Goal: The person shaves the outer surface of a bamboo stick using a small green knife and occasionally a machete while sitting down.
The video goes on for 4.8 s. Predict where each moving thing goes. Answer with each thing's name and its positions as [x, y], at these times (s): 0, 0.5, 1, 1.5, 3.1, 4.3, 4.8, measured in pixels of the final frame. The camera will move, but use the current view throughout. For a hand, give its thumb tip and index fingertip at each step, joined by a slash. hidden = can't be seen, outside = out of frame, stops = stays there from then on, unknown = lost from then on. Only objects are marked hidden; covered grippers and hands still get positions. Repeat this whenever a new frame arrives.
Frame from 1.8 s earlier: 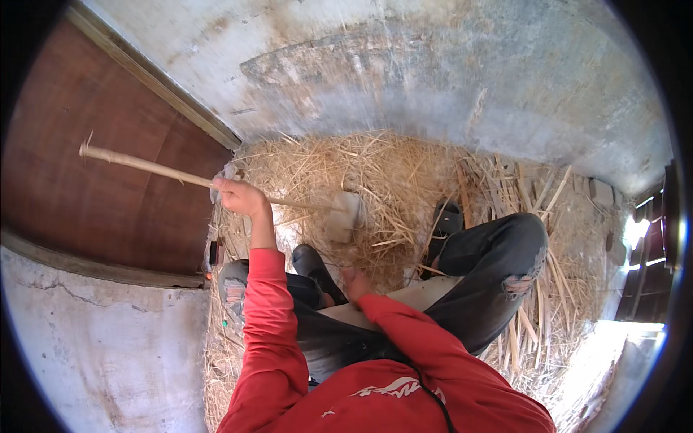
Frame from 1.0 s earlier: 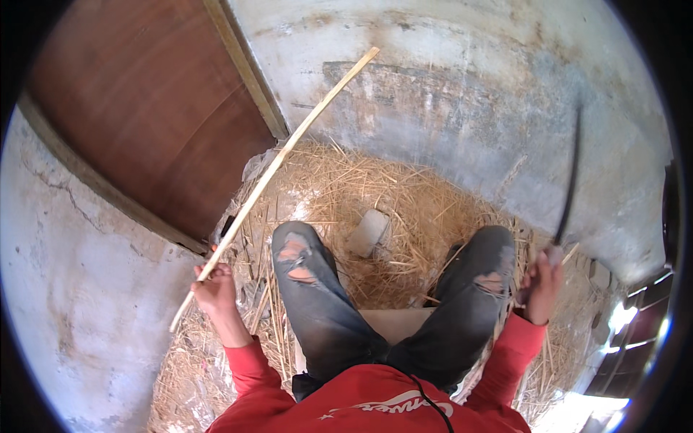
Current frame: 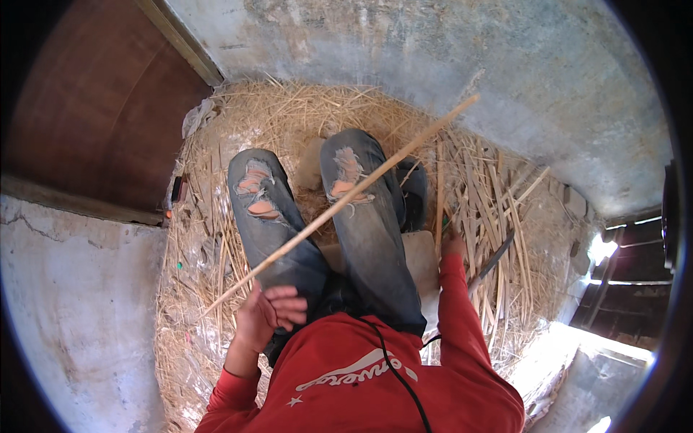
long bamboo stick: [336, 208] [337, 210] [323, 219] [300, 187] [302, 100] [277, 103] [243, 117]
small green knife: [445, 222] [450, 220] [455, 218] [461, 216] [333, 37] [291, 105] [341, 36]
left hand: [263, 283]/[293, 293] [318, 247]/[308, 221] [305, 251]/[298, 226] [295, 209]/[294, 198] [299, 115]/[309, 105] [279, 116]/[283, 102] [247, 149]/[252, 126]
right hand: [447, 235]/[450, 233] [433, 230]/[437, 235] [428, 233]/[428, 237] [462, 216]/[464, 219] [315, 52]/[321, 48] [289, 113]/[308, 115] [337, 47]/[347, 57]

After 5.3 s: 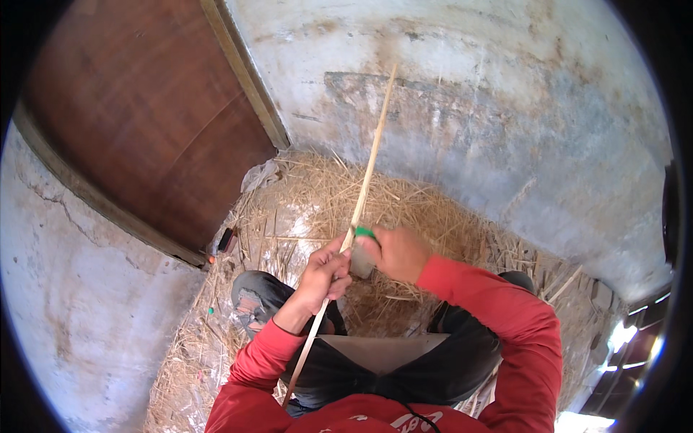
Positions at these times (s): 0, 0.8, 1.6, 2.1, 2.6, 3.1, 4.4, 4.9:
long bamboo stick: [351, 233] [352, 252] [335, 266] [333, 254] [356, 253] [375, 247] [334, 240] [341, 273]
small green knife: [366, 233] [377, 222] [376, 186] [383, 192] [393, 192] [451, 150] [352, 251] [393, 186]
left hand: [346, 254]/[353, 237] [347, 290]/[349, 269] [316, 318]/[331, 300] [312, 317]/[321, 296] [315, 331]/[326, 310] [325, 329]/[335, 302] [335, 271]/[338, 252] [330, 310]/[339, 294]
right hand: [363, 236]/[380, 239] [367, 230]/[386, 233] [369, 191]/[385, 190] [368, 202]/[368, 187] [381, 197]/[379, 196] [446, 127]/[436, 140] [345, 255]/[362, 251] [382, 192]/[399, 195]

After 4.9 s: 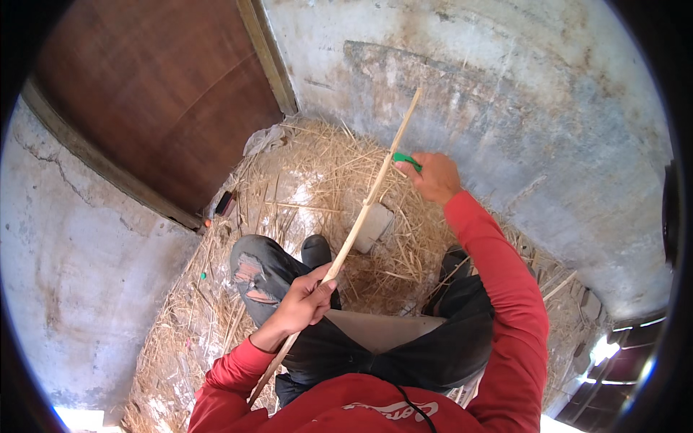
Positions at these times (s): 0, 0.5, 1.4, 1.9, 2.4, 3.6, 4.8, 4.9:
long bamboo stick: [349, 244] [357, 246] [386, 246] [389, 247] [397, 245] [390, 244] [281, 161] [287, 151]
small green knife: [408, 160] [421, 159] [444, 156] [447, 166] [456, 161] [444, 156] [514, 304] [517, 324]
left hand: [335, 282]/[344, 266] [312, 332]/[332, 317] outside/[402, 427] [395, 429]/[419, 412] outside [395, 227]/[405, 218] [304, 170]/[306, 173] [321, 166]/[323, 170]
right hand: [398, 165]/[412, 170] [475, 107]/[471, 116] [420, 159]/[418, 162] [427, 167]/[426, 172] [434, 163]/[433, 170] [419, 163]/[420, 167] [502, 304]/[525, 303] [488, 323]/[505, 322]

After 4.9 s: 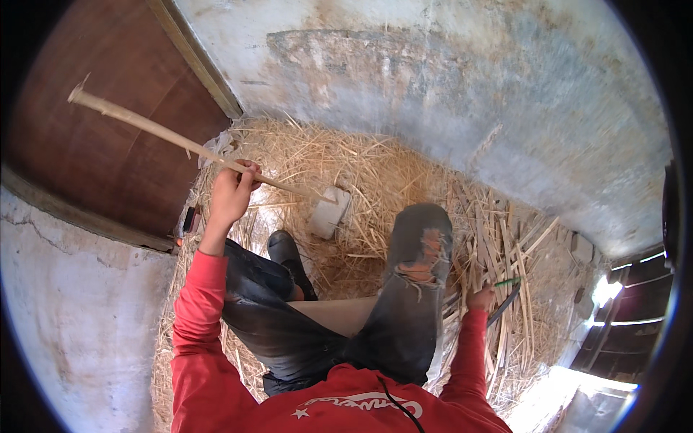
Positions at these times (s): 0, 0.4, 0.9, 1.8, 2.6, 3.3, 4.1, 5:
long bamboo stick: [217, 158] [229, 126] [262, 125] [255, 121] [260, 109] [248, 115] [266, 110] [275, 102]
dark-bladed machete: [502, 307] [502, 307] [499, 320] [325, 200] [376, 128] [335, 228] [341, 178] [350, 225]
small green knife: [505, 283] [523, 312] stops
left hand: [251, 164]/[255, 167] [259, 144]/[262, 146] [277, 133]/[278, 139] [271, 136]/[271, 140] [280, 136]/[281, 140] [273, 138]/[275, 142] [283, 136]/[283, 140] [286, 120]/[284, 127]
right hand: [473, 287]/[492, 282] [475, 309]/[490, 321] [497, 325]/[497, 331] [351, 227]/[352, 233] [355, 203]/[354, 195] [347, 248]/[352, 243] [363, 211]/[358, 216] [364, 245]/[365, 252]

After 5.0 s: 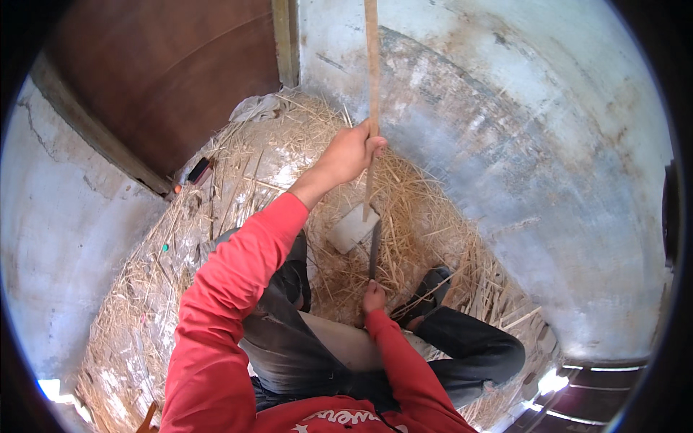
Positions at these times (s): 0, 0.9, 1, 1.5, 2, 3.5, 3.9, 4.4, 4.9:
long bamboo stick: [375, 111] [322, 104] [330, 104] [323, 108] [316, 115] [346, 352] [370, 395] [371, 347] [383, 326]
dark-bladed machete: [375, 255] [440, 199] [424, 224] [429, 213] [369, 249] [492, 404] stops
small green knife: hidden hidden hidden hidden hidden [493, 381] [493, 381] [490, 367] [483, 362]
left hand: [380, 137]/[371, 141] [347, 145]/[345, 147] [351, 148]/[350, 150] [349, 149]/[346, 151] [343, 155]/[342, 157] [243, 358]/[259, 353] [358, 399]/[360, 384] [365, 362]/[365, 350] [386, 333]/[385, 321]
right hand: [374, 275]/[370, 280] [393, 245]/[384, 243] [377, 258]/[371, 257] [386, 251]/[379, 249] [348, 269]/[347, 272] [465, 402]/[466, 407] [463, 384]/[468, 389] [474, 368]/[470, 369] [469, 358]/[466, 366]

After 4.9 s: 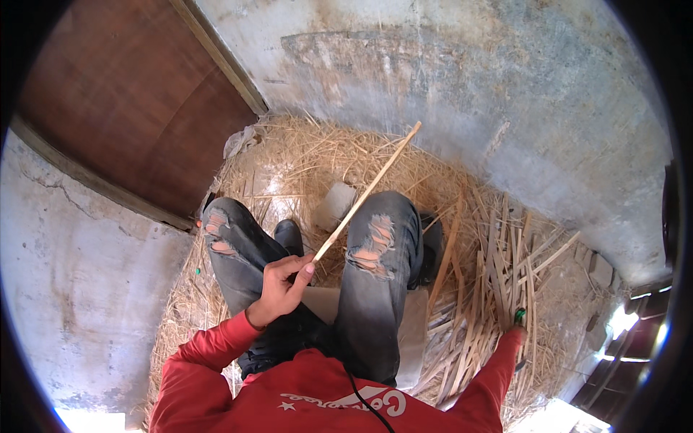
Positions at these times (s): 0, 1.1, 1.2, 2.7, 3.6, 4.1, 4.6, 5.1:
long bamboo stick: [314, 261] [313, 241] [321, 239] [292, 216] [275, 187] [276, 182] [275, 186] [282, 181]
small green knife: [520, 317] [517, 320] [528, 323] [549, 259] [308, 103] [305, 89] [278, 126] [282, 143]
left hand: [317, 267]/[318, 257] [310, 251]/[308, 250] [315, 249]/[313, 248] [294, 208]/[301, 206] [280, 165]/[293, 162] [278, 155]/[290, 153] [280, 156]/[288, 155] [289, 169]/[298, 160]
right hand: [521, 319]/[520, 330] [514, 317]/[515, 325] [520, 318]/[521, 325] [558, 264]/[561, 256] [328, 102]/[330, 99] [327, 94]/[337, 90] [298, 143]/[306, 138] [304, 159]/[323, 158]

